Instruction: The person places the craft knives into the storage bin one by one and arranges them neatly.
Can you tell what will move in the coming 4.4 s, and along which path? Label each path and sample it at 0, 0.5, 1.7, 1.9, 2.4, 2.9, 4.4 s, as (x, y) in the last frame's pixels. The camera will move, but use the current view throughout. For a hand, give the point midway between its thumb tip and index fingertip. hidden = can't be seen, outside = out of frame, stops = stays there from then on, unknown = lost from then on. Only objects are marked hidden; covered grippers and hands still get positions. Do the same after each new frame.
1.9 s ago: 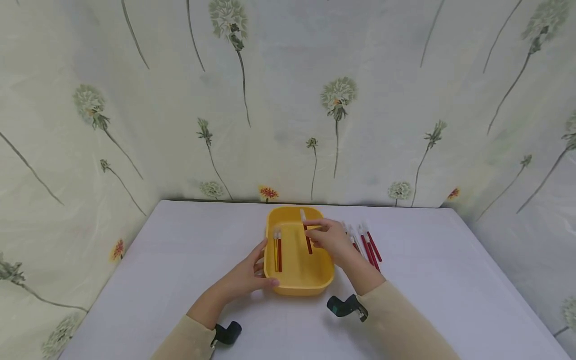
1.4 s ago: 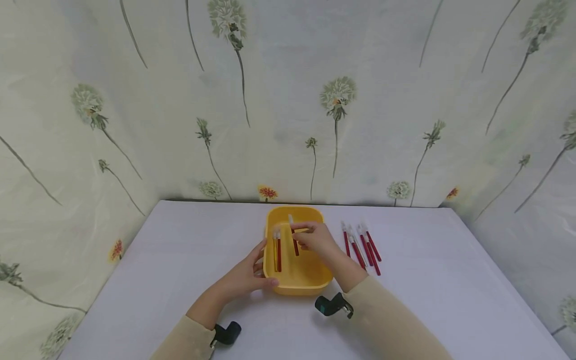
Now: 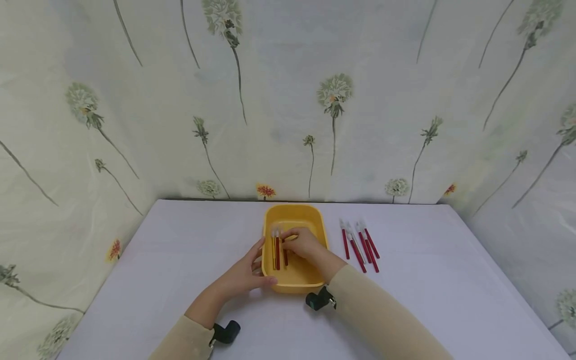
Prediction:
right hand: (292, 239) (292, 240) (292, 243) (293, 243) (293, 237) (299, 231) (358, 227)

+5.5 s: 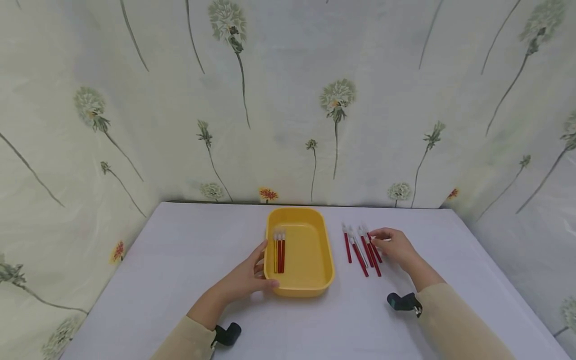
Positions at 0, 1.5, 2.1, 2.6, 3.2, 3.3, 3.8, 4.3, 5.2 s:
red craft knife with clear cap: (373, 243) (377, 244) (380, 245) (380, 245) (374, 242) (373, 241) (362, 237) (339, 237) (305, 237)
right hand: (379, 236) (381, 240) (384, 241) (384, 239) (378, 236) (377, 235) (365, 229) (344, 229) (313, 234)

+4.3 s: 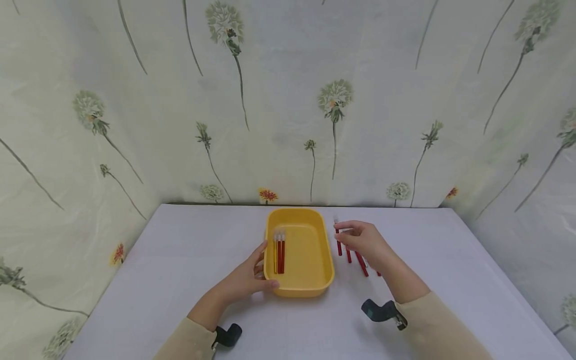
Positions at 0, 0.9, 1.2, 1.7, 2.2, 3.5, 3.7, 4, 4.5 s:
red craft knife with clear cap: (337, 236) (304, 237) (297, 239) (293, 243) (291, 248) stops
right hand: (343, 228) (312, 234) (305, 235) (301, 239) (298, 243) (294, 245) stops

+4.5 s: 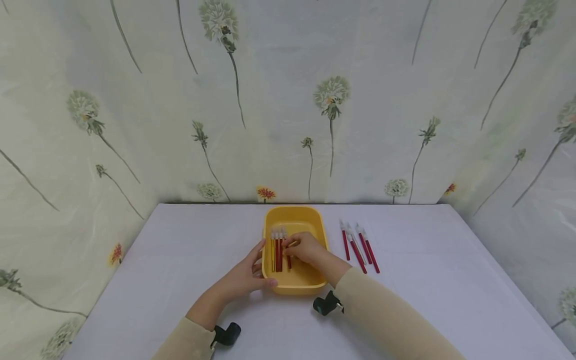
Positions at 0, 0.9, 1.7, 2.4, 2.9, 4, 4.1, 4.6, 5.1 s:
right hand: (294, 246) (299, 233) (332, 221) (363, 227) (372, 235) (376, 243) stops

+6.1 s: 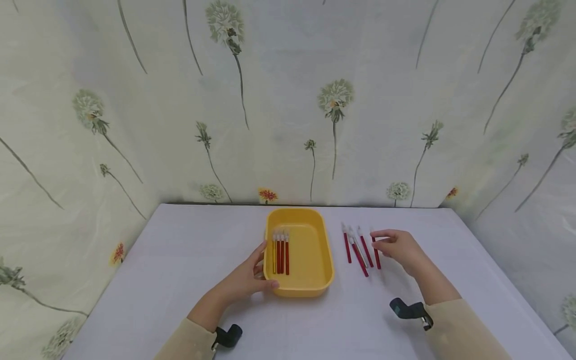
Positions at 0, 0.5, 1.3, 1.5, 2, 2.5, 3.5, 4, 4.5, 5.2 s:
red craft knife with clear cap: (375, 248) (362, 246) (328, 243) (320, 241) (307, 239) (294, 244) (293, 250) stops
right hand: (379, 237) (366, 234) (334, 230) (327, 230) (314, 230) (302, 236) (300, 241) stops

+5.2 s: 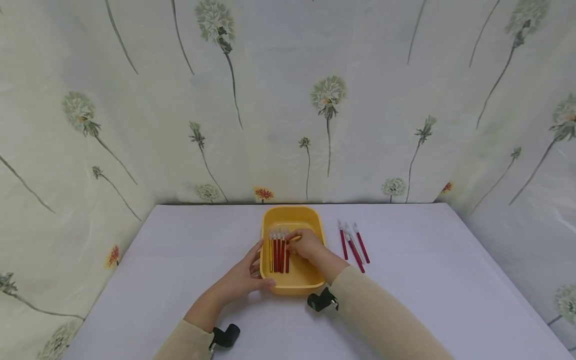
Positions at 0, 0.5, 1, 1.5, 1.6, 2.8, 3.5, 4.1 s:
right hand: (297, 241) (298, 235) (308, 228) (327, 226) (330, 226) (366, 235) stops

